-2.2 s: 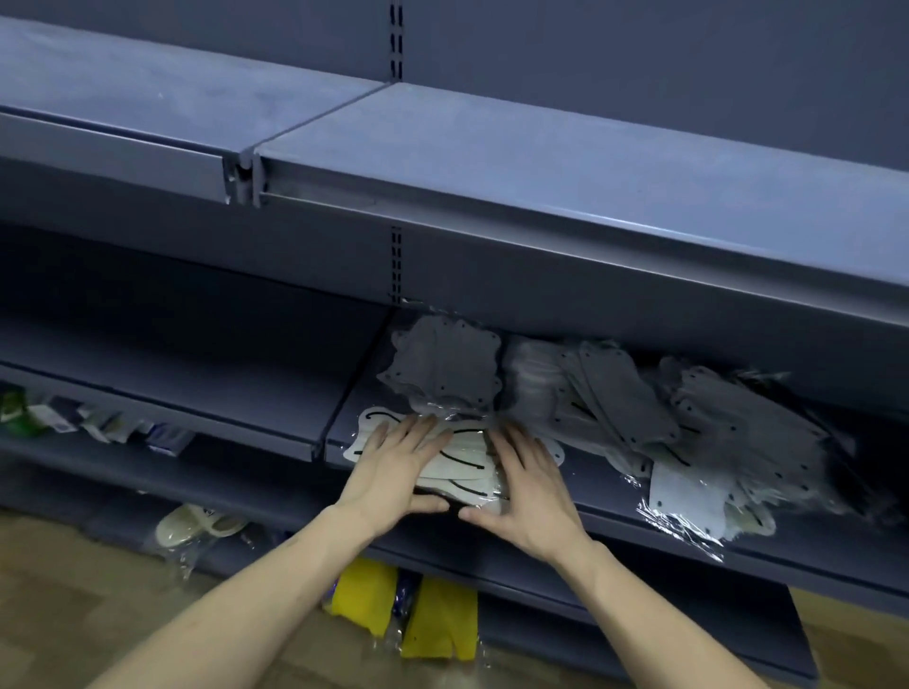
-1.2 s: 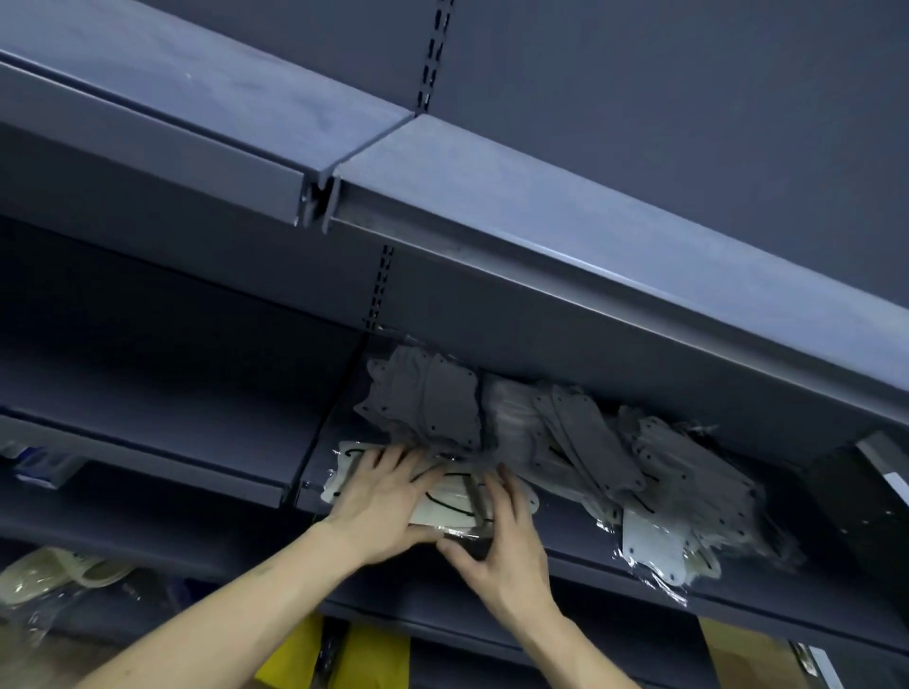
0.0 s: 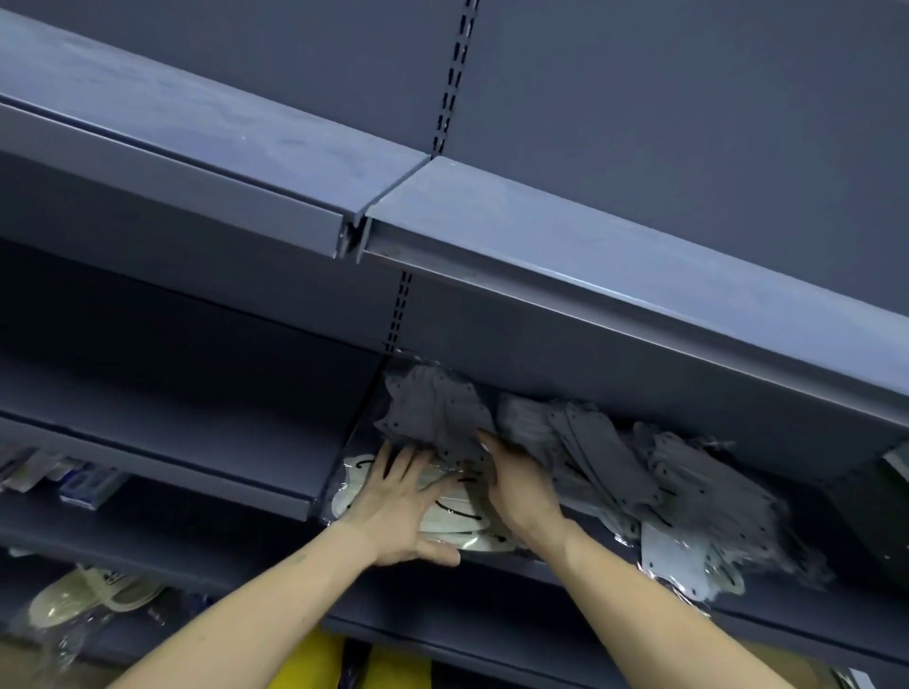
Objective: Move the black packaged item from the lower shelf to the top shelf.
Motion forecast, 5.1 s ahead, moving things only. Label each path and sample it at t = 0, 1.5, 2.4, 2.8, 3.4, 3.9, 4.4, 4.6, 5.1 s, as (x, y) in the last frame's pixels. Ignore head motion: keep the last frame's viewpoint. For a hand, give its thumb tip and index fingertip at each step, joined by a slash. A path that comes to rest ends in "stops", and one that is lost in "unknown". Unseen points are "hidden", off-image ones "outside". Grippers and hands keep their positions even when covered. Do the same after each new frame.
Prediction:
stack of black mask packs: hidden (543, 429) (562, 465) (562, 465) (562, 465) (538, 434) (569, 458) (582, 469) (582, 469)
left hand: (460, 566)/(459, 470) (438, 453)/(453, 416) (460, 442)/(475, 423) (478, 479)/(460, 385) (464, 454)/(477, 420) (449, 444)/(459, 392) (431, 445)/(438, 432) (428, 441)/(434, 435) (433, 433)/(441, 413)
right hand: (496, 465)/(482, 422) (531, 478)/(544, 438) (487, 464)/(500, 413) (520, 443)/(527, 400) (473, 485)/(500, 418) (545, 488)/(558, 429) (497, 480)/(511, 441) (478, 484)/(490, 443) (456, 500)/(460, 474)

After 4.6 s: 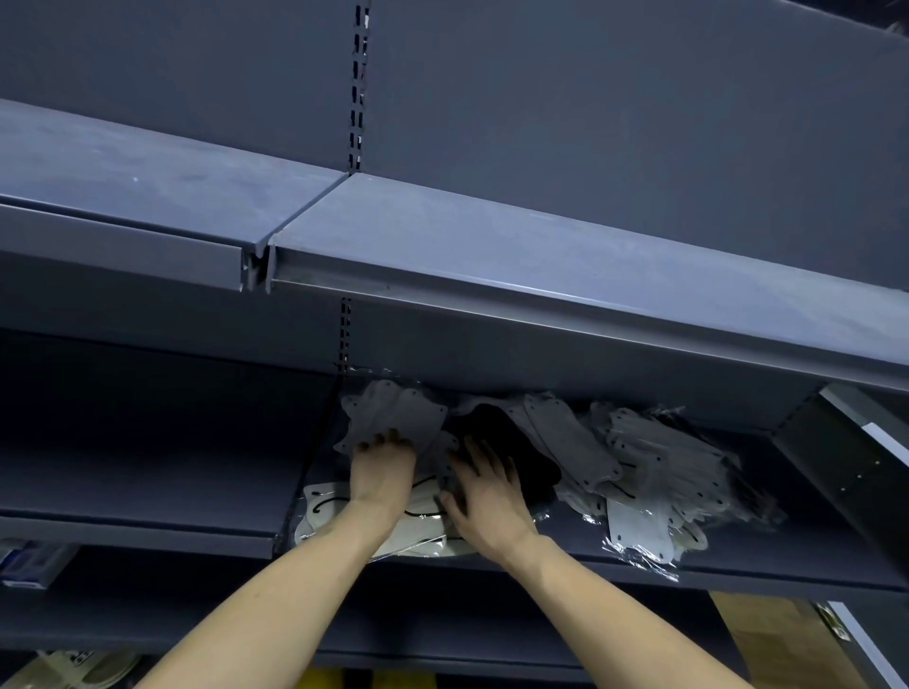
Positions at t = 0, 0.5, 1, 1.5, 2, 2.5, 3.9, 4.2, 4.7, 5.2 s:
stack of black mask packs: (507, 450) (507, 450) (507, 450) (507, 450) (512, 463) (507, 457) (534, 474) (534, 474) (534, 474) (501, 454)
left hand: (388, 455)/(394, 448) (391, 446)/(397, 425) (415, 469)/(424, 405) (394, 431)/(390, 376) (475, 475)/(460, 440) (469, 479)/(485, 418) (392, 438)/(400, 426) (419, 417)/(408, 408) (424, 410)/(423, 432) (472, 452)/(467, 426)
right hand: (442, 489)/(450, 446) (421, 509)/(424, 482) (420, 485)/(440, 423) (425, 481)/(441, 410) (486, 479)/(475, 443) (508, 471)/(519, 445) (428, 493)/(444, 486) (428, 473)/(453, 413) (411, 486)/(437, 422) (499, 489)/(523, 440)

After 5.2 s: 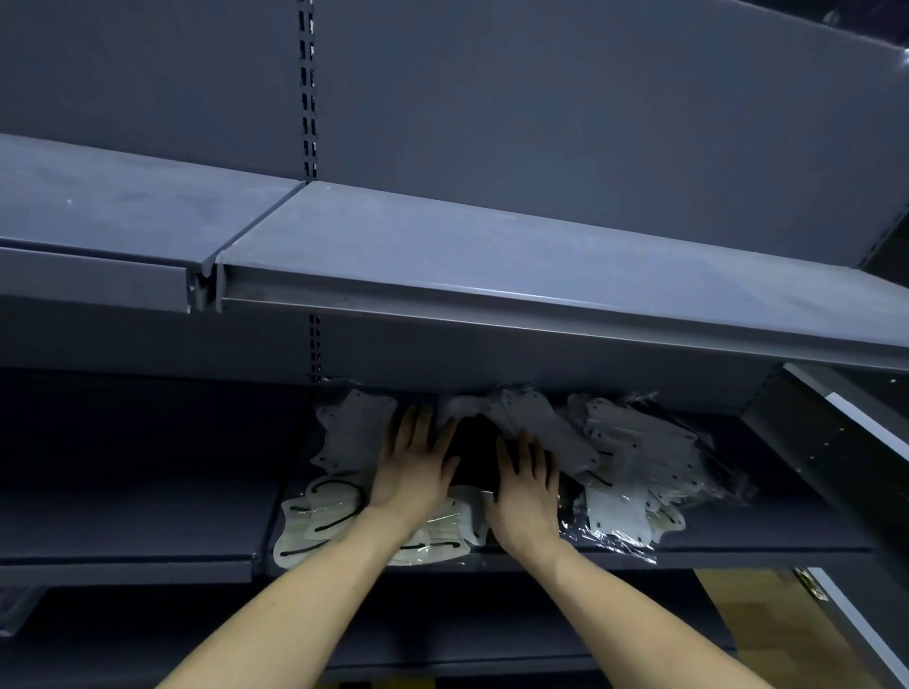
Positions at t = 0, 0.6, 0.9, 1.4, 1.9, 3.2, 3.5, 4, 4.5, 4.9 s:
stack of black mask packs: (480, 455) (489, 457) (511, 461) (494, 465) (507, 466) (493, 467) (481, 474) (467, 478) (467, 466) (474, 467)
left hand: (451, 455)/(445, 429) (388, 448)/(365, 442) (375, 427)/(383, 418) (426, 422)/(417, 406) (504, 494)/(494, 444) (497, 454)/(457, 408) (470, 417)/(453, 416) (452, 424)/(443, 430) (440, 436)/(432, 410) (460, 448)/(426, 414)
right hand: (481, 490)/(502, 438) (462, 476)/(514, 446) (430, 491)/(438, 451) (455, 485)/(482, 414) (495, 499)/(527, 459) (484, 512)/(513, 459) (489, 515)/(502, 459) (486, 514)/(492, 454) (485, 525)/(503, 444) (509, 522)/(506, 469)

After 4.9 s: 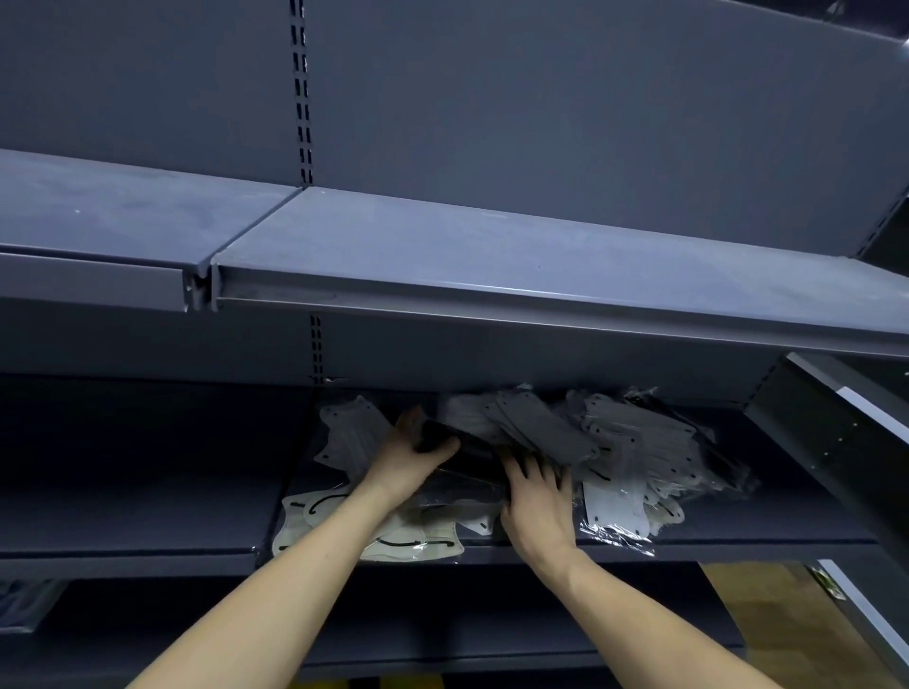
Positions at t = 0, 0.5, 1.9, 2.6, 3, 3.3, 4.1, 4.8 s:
stack of black mask packs: (472, 463) (454, 494) (425, 514) (361, 507) (90, 612) outside outside outside
left hand: (455, 443)/(423, 411) (426, 455)/(404, 433) (359, 523)/(386, 474) (303, 553)/(315, 473) outside/(6, 590) outside outside outside
right hand: (506, 516)/(503, 464) (493, 517)/(489, 469) (467, 542)/(455, 480) (423, 551)/(392, 472) (203, 583)/(126, 525) outside outside outside

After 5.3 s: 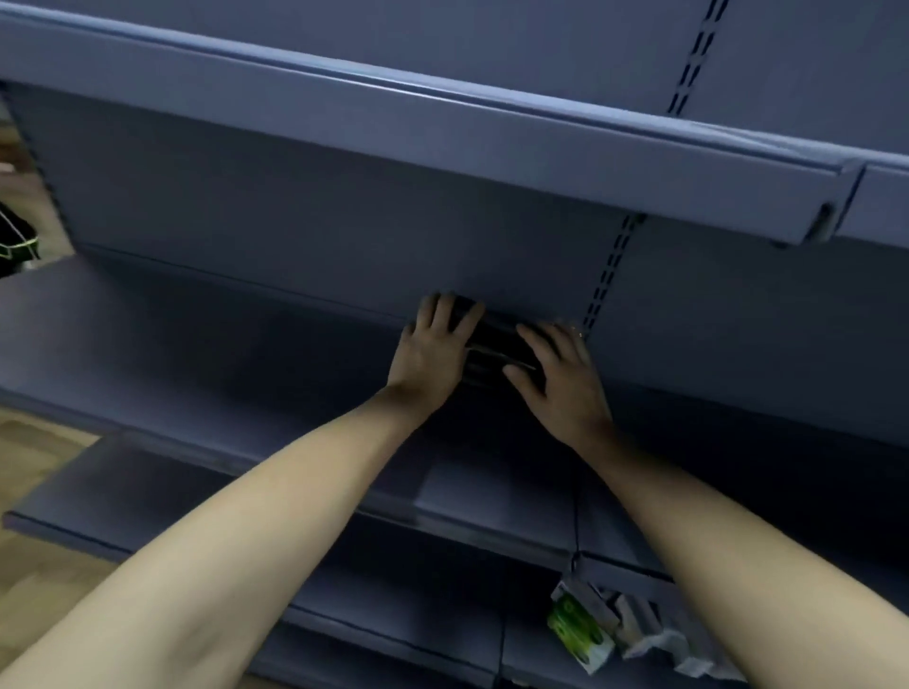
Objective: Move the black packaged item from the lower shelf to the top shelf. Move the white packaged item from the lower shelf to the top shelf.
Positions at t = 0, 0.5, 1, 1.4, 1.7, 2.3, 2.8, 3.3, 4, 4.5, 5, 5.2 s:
left hand: (462, 344)/(474, 297) (471, 357)/(479, 319) (478, 368)/(492, 322) (522, 524)/(539, 475) outside/(733, 621) outside outside outside outside outside outside outside
right hand: (512, 363)/(523, 332) (492, 372)/(513, 332) (498, 381)/(528, 337) (569, 520)/(592, 470) outside/(795, 629) outside outside outside outside outside outside outside

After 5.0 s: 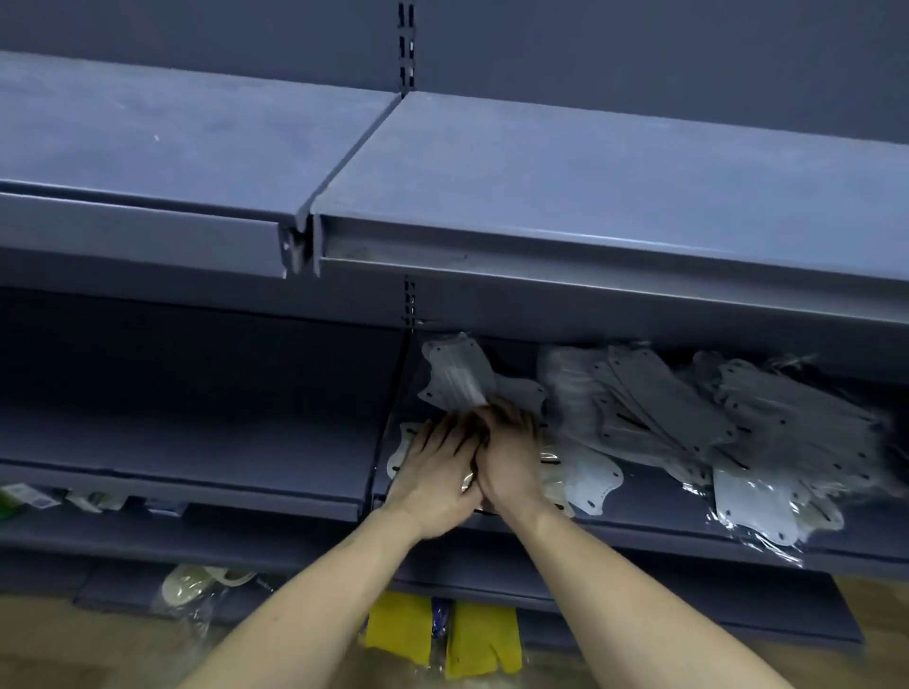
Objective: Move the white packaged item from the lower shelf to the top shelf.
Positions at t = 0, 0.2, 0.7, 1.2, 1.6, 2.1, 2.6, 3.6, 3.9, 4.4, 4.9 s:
white mask pack: (459, 374) (459, 375) (471, 376) (468, 377) (465, 363) (465, 363) (465, 363) (463, 371) (464, 371) (462, 368) (472, 329)
single black mask pack: hidden hidden hidden hidden (453, 404) (471, 394) (485, 416) (459, 427) (472, 430) (465, 430) (491, 455)
left hand: (487, 472)/(480, 423) (487, 466)/(484, 425) (476, 470)/(483, 427) (471, 480)/(487, 439) (462, 451)/(455, 409) (421, 437)/(433, 397) (454, 390)/(447, 384) (461, 451)/(470, 417) (462, 439)/(465, 415) (460, 443)/(468, 419) (461, 434)/(464, 410)
right hand: (480, 429)/(473, 423) (479, 425)/(472, 412) (499, 410)/(493, 402) (517, 407)/(503, 413) (488, 420)/(491, 404) (522, 411)/(521, 393) (525, 436)/(511, 382) (480, 421)/(469, 397) (490, 417)/(482, 384) (478, 414)/(473, 390) (514, 390)/(497, 360)

